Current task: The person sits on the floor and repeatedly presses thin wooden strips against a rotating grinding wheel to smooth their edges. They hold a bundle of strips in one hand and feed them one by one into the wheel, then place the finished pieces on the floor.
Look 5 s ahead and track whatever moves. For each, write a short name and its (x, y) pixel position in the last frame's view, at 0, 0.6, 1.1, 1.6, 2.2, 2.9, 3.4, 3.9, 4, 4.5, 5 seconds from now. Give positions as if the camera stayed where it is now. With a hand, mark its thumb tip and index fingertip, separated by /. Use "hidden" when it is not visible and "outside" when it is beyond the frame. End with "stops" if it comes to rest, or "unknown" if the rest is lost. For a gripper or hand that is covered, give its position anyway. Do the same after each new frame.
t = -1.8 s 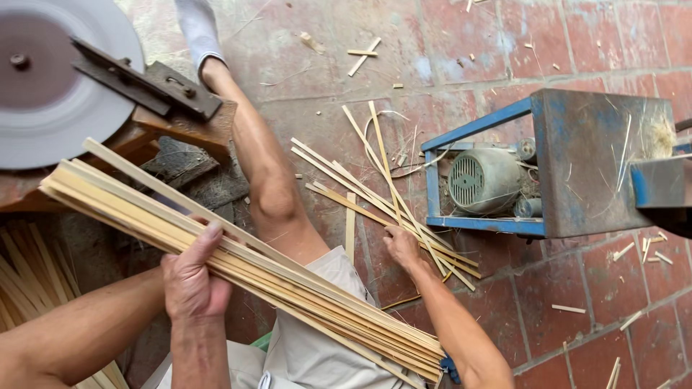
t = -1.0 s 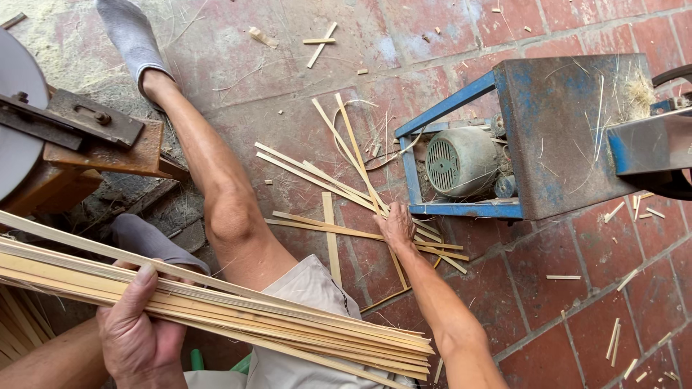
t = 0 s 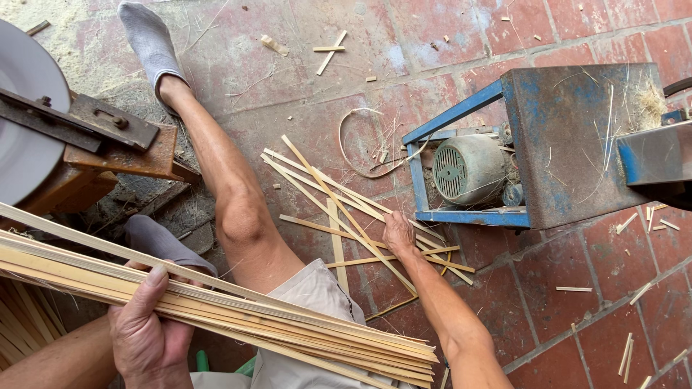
bundle of thin wooden strips: (192, 303) (183, 326) (226, 261) (192, 235) (182, 219) (195, 220) (191, 216) (197, 220) (201, 220) (161, 223) (181, 218)
small bunch of loose wooden strips: (357, 211) (358, 238) (346, 193) (294, 194) stops
thin wooden strip: hidden hidden hidden (266, 159) (211, 114) (268, 179) (213, 118) (303, 155) (288, 162) hidden hidden
thin wooden strip: hidden hidden hidden hidden hidden (208, 206) (199, 197) (211, 198) (212, 198) (241, 132) (225, 126)
left hand: (161, 273)/(153, 266) (149, 302)/(140, 293) (186, 231)/(172, 220) (160, 198)/(156, 198) (172, 195)/(175, 190) (190, 193)/(193, 190) (184, 192)/(179, 188) (193, 195)/(187, 190) (195, 193)/(190, 188) (147, 199)/(146, 194) (165, 198)/(168, 186)
right hand: (383, 216)/(381, 212) (362, 267)/(366, 223) (344, 208)/(354, 189) (276, 167)/(269, 167) (195, 113)/(206, 123) (276, 189)/(276, 190) (207, 120)/(207, 124) (284, 160)/(286, 153) (265, 189)/(266, 162) (236, 132)/(233, 134) (230, 128)/(244, 144)

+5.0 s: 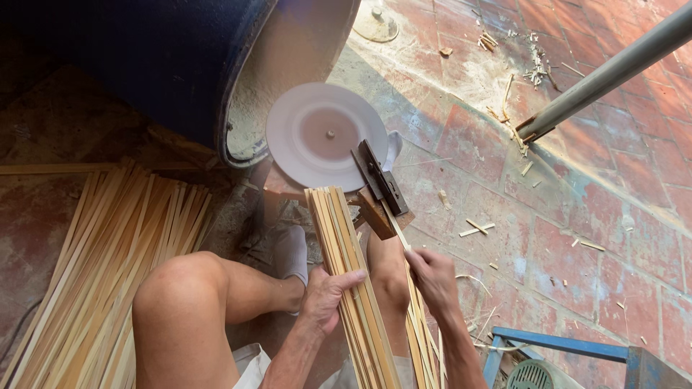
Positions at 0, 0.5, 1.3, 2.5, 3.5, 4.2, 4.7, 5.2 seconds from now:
bundle of thin wooden strips: (353, 292) (357, 300) (351, 295) (351, 297) (358, 305) (362, 301) (358, 304) (362, 307)
thin wooden strip: (409, 251) (415, 303) (430, 293) hidden hidden hidden hidden hidden
thin wooden strip: hidden hidden (373, 289) (402, 243) (426, 290) (404, 245) (455, 328) hidden
left hand: (360, 274)/(359, 264) (367, 279)/(362, 271) (365, 275)/(361, 268) (364, 279)/(361, 268) (367, 282)/(367, 276) (375, 290)/(372, 278) (372, 285)/(369, 278) (370, 281)/(368, 279)
right hand: (413, 256)/(409, 270) (416, 317)/(405, 318) (430, 296)/(419, 294) (400, 239)/(401, 237) (426, 301)/(429, 292) (398, 245)/(399, 242) (452, 328)/(465, 309) (428, 328)/(426, 317)

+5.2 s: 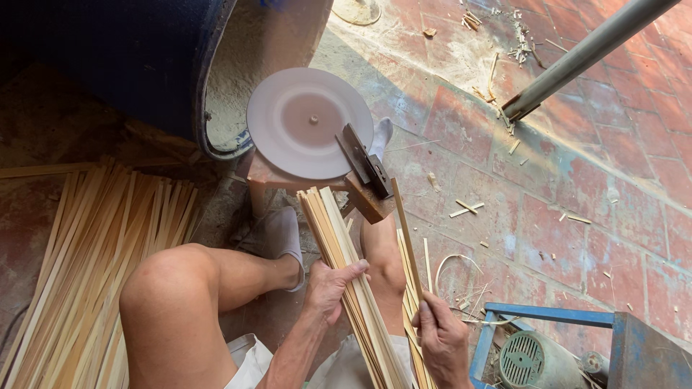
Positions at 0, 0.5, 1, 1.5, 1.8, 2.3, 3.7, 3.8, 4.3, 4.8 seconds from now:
bundle of thin wooden strips: (355, 290) (355, 284) (353, 288) (349, 286) (348, 290) (349, 282) (350, 281) (346, 280) (342, 280) (352, 278)
thin wooden strip: (416, 281) (394, 223) (390, 219) hidden hidden hidden hidden hidden hidden hidden
thin wooden strip: hidden hidden hidden (378, 278) (415, 280) (394, 220) (393, 220) (415, 249) hidden hidden
thin wooden strip: hidden hidden hidden hidden hidden hidden hidden (358, 268) (412, 276) (393, 220)
left hand: (362, 264)/(359, 262) (362, 263)/(361, 256) (364, 266)/(362, 259) (364, 263)/(363, 262) (357, 267)/(357, 265) (360, 262)/(358, 256) (359, 257)/(355, 249) (355, 256)/(352, 248) (351, 250)/(349, 251) (363, 259)/(356, 254)
right hand: (421, 306)/(418, 295) (394, 227)/(397, 215) (389, 221)/(389, 222) (387, 313)/(381, 316) (421, 289)/(413, 287) (389, 219)/(384, 215) (396, 221)/(389, 229) (422, 255)/(412, 258) (421, 299)/(412, 298) (394, 218)/(388, 220)

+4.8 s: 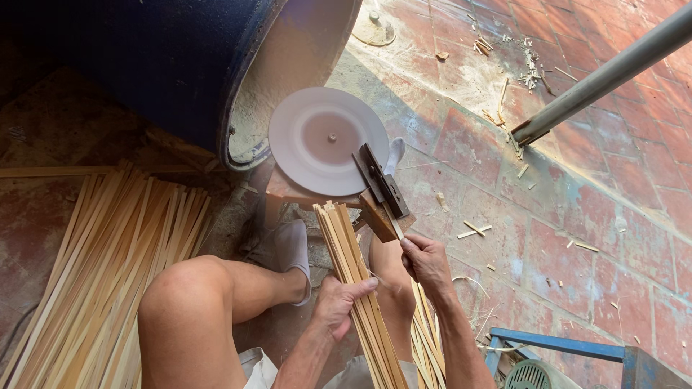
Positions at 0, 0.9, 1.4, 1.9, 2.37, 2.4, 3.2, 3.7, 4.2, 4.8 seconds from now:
bundle of thin wooden strips: (362, 299) (364, 308) (363, 304) (364, 309) (365, 309) (366, 309) (366, 319) (366, 316) (365, 303) (368, 311)
thin wooden strip: (404, 242) (420, 297) (402, 239) (447, 332) hidden hidden hidden hidden hidden hidden
thin wooden strip: hidden hidden hidden (381, 300) (423, 292) (421, 288) (444, 318) (438, 306) (406, 245) hidden
left hand: (374, 281)/(367, 275) (375, 280)/(371, 286) (378, 281)/(372, 279) (378, 281)/(374, 283) stops
right hand: (406, 240)/(399, 242) (430, 322)/(431, 308) (401, 241)/(403, 239) (434, 335)/(444, 316) (430, 305)/(422, 299) (428, 300)/(421, 293) (450, 333)/(446, 321) (443, 317)/(438, 311) (407, 242)/(399, 241) (440, 333)/(438, 317)

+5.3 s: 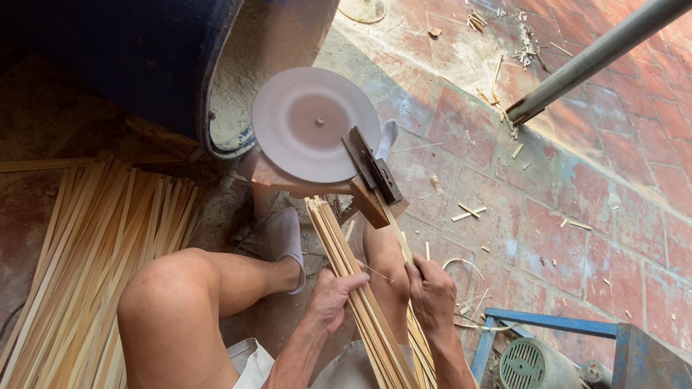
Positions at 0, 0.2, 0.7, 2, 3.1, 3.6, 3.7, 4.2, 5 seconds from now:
bundle of thin wooden strips: (361, 295) (357, 289) (354, 288) (356, 281) (356, 285) (354, 287) (357, 290) (339, 279) (360, 286)
thin wooden strip: (409, 257) (399, 226) (411, 252) hidden hidden hidden hidden hidden hidden
thin wooden strip: hidden hidden hidden (410, 245) (397, 220) (436, 292) (441, 305) hidden hidden
thin wooden strip: hidden hidden hidden hidden hidden (368, 281) (371, 284) (410, 258) (438, 301)
left hand: (366, 276)/(364, 271) (366, 273)/(364, 271) (366, 272)/(363, 268) (368, 265)/(365, 262) (370, 267)/(367, 269) (368, 265)/(360, 268) (372, 266)/(365, 271) (345, 242)/(342, 252) (376, 265)/(370, 268)
right hand: (411, 264)/(414, 256) (395, 227)/(399, 222) (412, 261)/(414, 255) (414, 253)/(413, 248) (400, 224)/(394, 222) (440, 298)/(433, 296) (439, 314)/(438, 299) (414, 262)/(407, 265) (440, 302)/(442, 294)

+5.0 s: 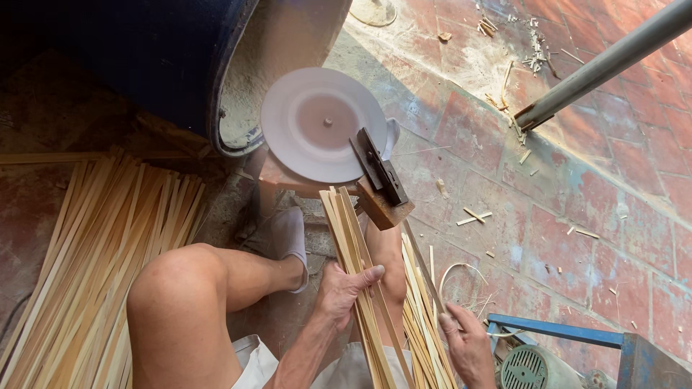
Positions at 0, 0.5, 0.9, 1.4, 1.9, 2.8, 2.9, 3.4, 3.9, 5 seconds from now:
thin wooden strip: hidden (418, 276) (398, 222) (447, 308) hidden hidden hidden hidden hidden hidden
thin wooden strip: hidden hidden hidden hidden (387, 294) (419, 297) (420, 295) (397, 226) (443, 306) hidden
left hand: (380, 269)/(373, 271) (375, 279)/(371, 275) (374, 270)/(370, 268) (376, 273)/(374, 269) (375, 272)/(378, 270) (365, 268)/(369, 271) (361, 262)/(367, 265) (368, 266)/(371, 266) stops
right hand: (443, 308)/(446, 299) (423, 281)/(415, 284) (396, 218)/(395, 228) (441, 315)/(446, 301) (408, 316)/(404, 320) (424, 322)/(419, 321) (430, 314)/(424, 316) (398, 226)/(392, 229) (440, 324)/(448, 308) (413, 250)/(411, 253)

